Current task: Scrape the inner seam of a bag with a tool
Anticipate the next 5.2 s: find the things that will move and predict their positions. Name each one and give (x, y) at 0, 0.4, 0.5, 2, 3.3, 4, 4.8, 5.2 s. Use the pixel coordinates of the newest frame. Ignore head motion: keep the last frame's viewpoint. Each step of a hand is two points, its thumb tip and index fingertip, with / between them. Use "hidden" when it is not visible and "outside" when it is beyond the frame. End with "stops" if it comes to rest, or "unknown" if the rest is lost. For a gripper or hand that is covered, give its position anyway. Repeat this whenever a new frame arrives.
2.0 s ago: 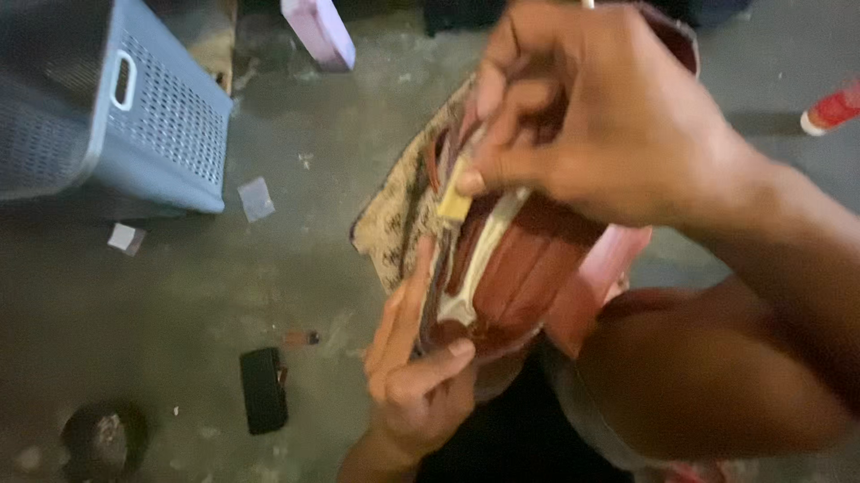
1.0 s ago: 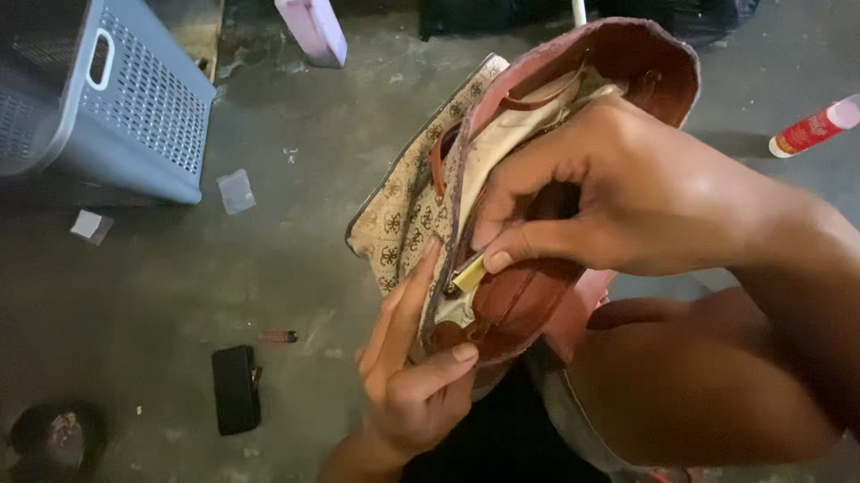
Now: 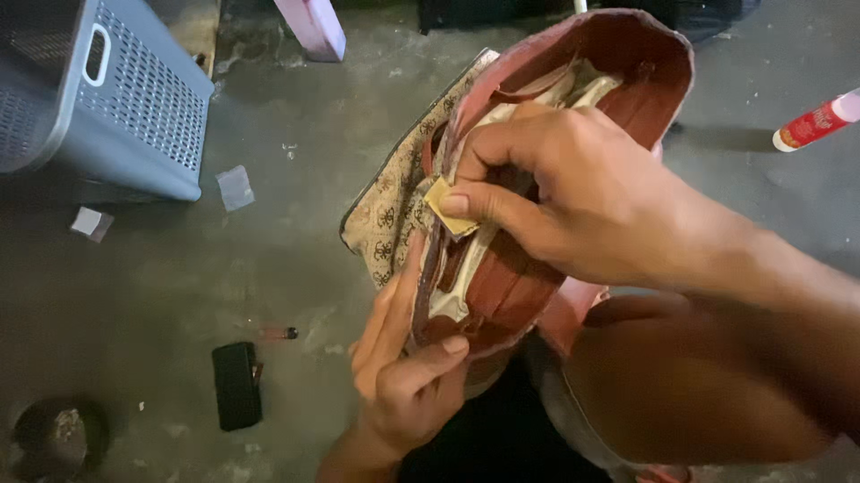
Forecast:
small folded yellow and grey sandpaper: (447, 208) (441, 235) (441, 224) hidden hidden hidden hidden (436, 183)
left hand: (460, 338)/(453, 336) (463, 341)/(459, 338) (463, 339)/(463, 339) (461, 338)/(448, 339) (450, 330)/(448, 357) (450, 339)/(446, 348) stops
right hand: (447, 198)/(481, 216) (455, 244)/(476, 241) (446, 231)/(463, 225) (539, 254)/(408, 207) (418, 298)/(361, 266) (438, 274)/(398, 248) (414, 251)/(414, 239) (434, 206)/(447, 211)

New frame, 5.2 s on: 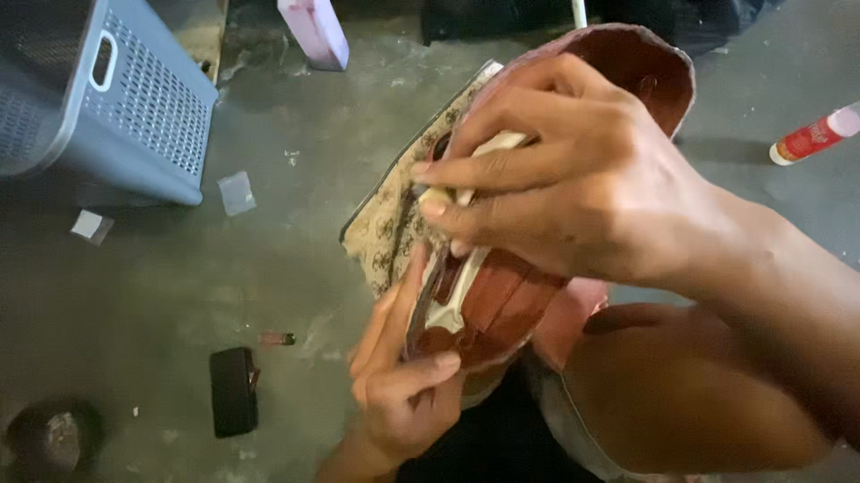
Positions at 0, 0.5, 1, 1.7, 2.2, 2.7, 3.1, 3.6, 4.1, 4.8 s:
small folded yellow and grey sandpaper: (434, 197) (424, 216) (413, 236) (405, 241) (408, 241) (401, 259) (433, 179) hidden hidden (423, 183)
left hand: (447, 343)/(449, 358) (452, 339)/(446, 356) (450, 347)/(453, 357) (455, 347)/(442, 349) (460, 335)/(447, 340) (448, 346)/(444, 348) (444, 363)/(438, 355) (438, 359)/(434, 352) (455, 344)/(442, 350) (451, 340)/(441, 348)
right hand: (432, 220)/(445, 225) (410, 237)/(427, 250) (414, 260)/(430, 253) (399, 264)/(422, 259) (424, 287)/(422, 261) (405, 286)/(418, 277) (436, 181)/(472, 207) (457, 172)/(476, 213) (427, 240)/(422, 247) (447, 183)/(455, 218)

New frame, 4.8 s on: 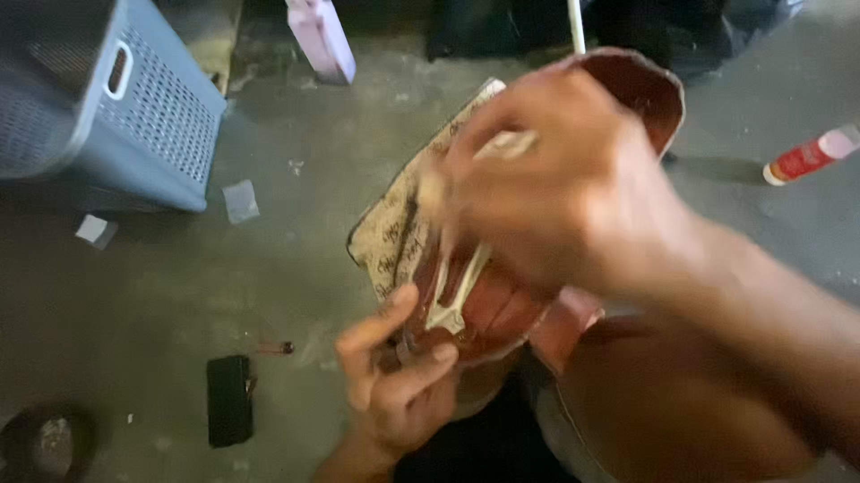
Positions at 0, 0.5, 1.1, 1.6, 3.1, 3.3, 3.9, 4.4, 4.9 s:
small folded yellow and grey sandpaper: (430, 188) (436, 195) (430, 203) hidden hidden hidden hidden hidden (459, 204)
left hand: (452, 343)/(442, 350) (456, 345)/(444, 340) (441, 347)/(454, 333) (446, 344)/(455, 340) (443, 344)/(456, 345) (441, 346)/(459, 338) (448, 345)/(463, 335) (456, 339)/(455, 354) (444, 343)/(455, 342)
right hand: (453, 188)/(459, 222) (436, 197)/(455, 203) (447, 215)/(452, 217) (434, 236)/(462, 217) (417, 267)/(434, 222) (419, 279)/(424, 254) (437, 258)/(434, 216) (444, 285)/(421, 250) (422, 228)/(461, 180)

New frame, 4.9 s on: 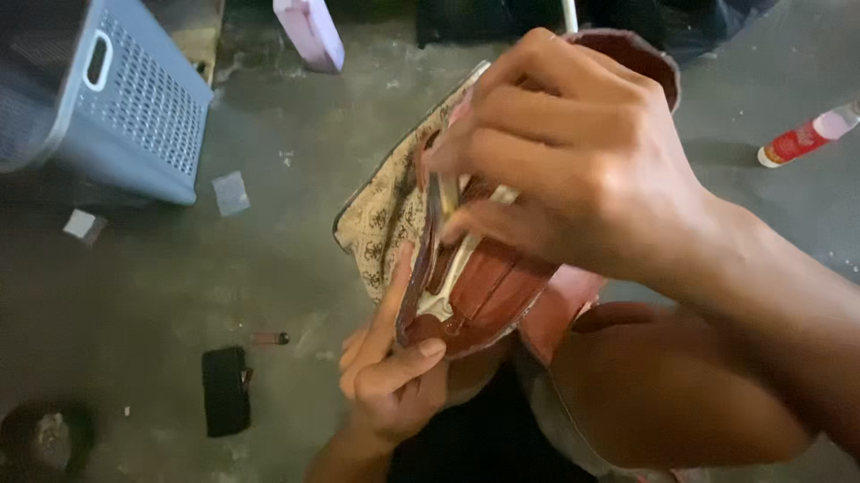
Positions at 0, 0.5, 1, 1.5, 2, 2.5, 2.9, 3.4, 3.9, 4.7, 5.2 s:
beige patterned handbag with red-brown lining: (501, 203) (505, 201) (513, 193) (505, 198) (511, 191) (509, 196) (490, 199) (486, 195) (514, 196) (523, 196) (521, 195)
small folded yellow and grey sandpaper: (446, 192) hidden hidden hidden hidden hidden hidden (393, 137) (416, 164) hidden hidden
left hand: (434, 334)/(445, 332) (436, 332)/(442, 337) (444, 332)/(443, 346) (434, 339)/(448, 335) (437, 334)/(441, 343) (437, 338)/(451, 332) (553, 344)/(499, 301) (560, 327)/(512, 278) (523, 324)/(515, 291) (514, 327)/(510, 316) (511, 336)/(503, 326)
right hand: (408, 217)/(448, 167) (394, 233)/(417, 216) (424, 216)/(430, 221) (418, 259)/(422, 230) (413, 236)/(425, 244) (415, 225)/(419, 244) (389, 176)/(424, 134) (396, 147)/(421, 125) (393, 179)/(404, 142) (412, 207)/(407, 177) (402, 211)/(388, 176)

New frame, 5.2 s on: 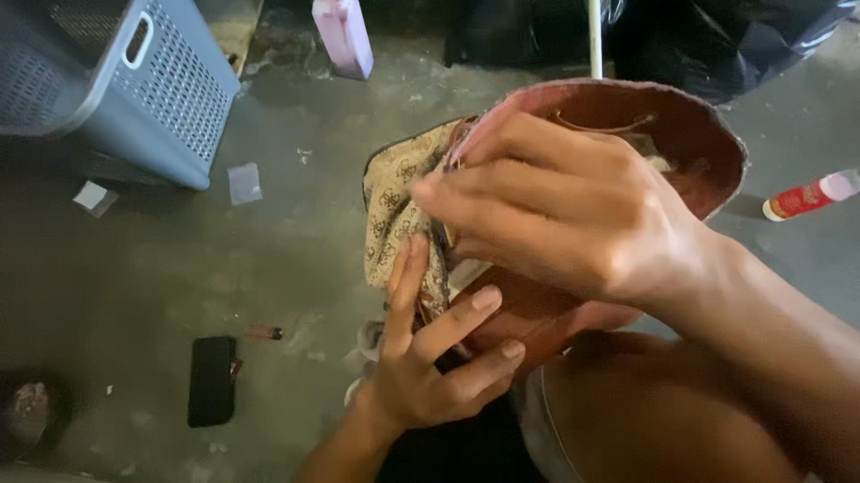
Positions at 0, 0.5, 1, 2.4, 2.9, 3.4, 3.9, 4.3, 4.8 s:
beige patterned handbag with red-brown lining: (544, 221) (552, 258) (547, 245) (533, 237) (530, 254) (520, 253) (509, 241) stops
small folded yellow and grey sandpaper: hidden (402, 259) (439, 257) (422, 252) (435, 267) (433, 263) (414, 246) (425, 251) (423, 258)
left hand: (520, 357)/(517, 346) (517, 432)/(515, 413) (524, 401)/(520, 383) (530, 407)/(515, 375) (427, 268)/(420, 246) (413, 260)/(414, 268) (416, 251)/(403, 274) (423, 258)/(411, 262) (429, 270)/(422, 252)
right hand: (438, 225)/(429, 191) (454, 312)/(426, 273) (450, 238)/(425, 212) (425, 263)/(413, 236) (435, 293)/(431, 243) (454, 300)/(440, 244) (456, 252)/(440, 237) (461, 227)/(475, 246) (447, 248)/(472, 263)

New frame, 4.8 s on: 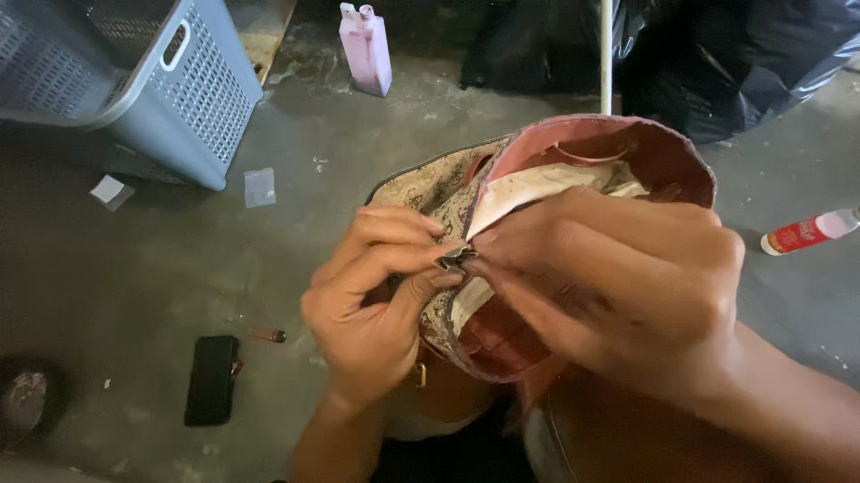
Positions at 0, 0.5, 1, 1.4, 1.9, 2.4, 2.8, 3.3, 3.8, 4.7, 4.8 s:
small folded yellow and grey sandpaper: (456, 256) (455, 257) (456, 261) (448, 258) (429, 222) (448, 236) (478, 245) (462, 218) (467, 221) hidden hidden
left hand: (458, 268)/(451, 252) (461, 262)/(449, 255) (463, 264)/(450, 258) (452, 261)/(444, 252) (450, 237)/(426, 280) (465, 248)/(448, 269) (480, 390)/(410, 289) (540, 433)/(519, 369) (477, 358)/(476, 361) (504, 369)/(483, 363) (484, 351)/(478, 354)
right hand: (481, 247)/(504, 262) (470, 247)/(498, 236) (476, 259)/(488, 262) (475, 257)/(493, 237) (508, 418)/(442, 233) (470, 262)/(460, 225) (461, 283)/(473, 235) (492, 262)/(461, 239) (509, 268)/(485, 239) (480, 253)/(449, 159) (489, 191)/(451, 146)

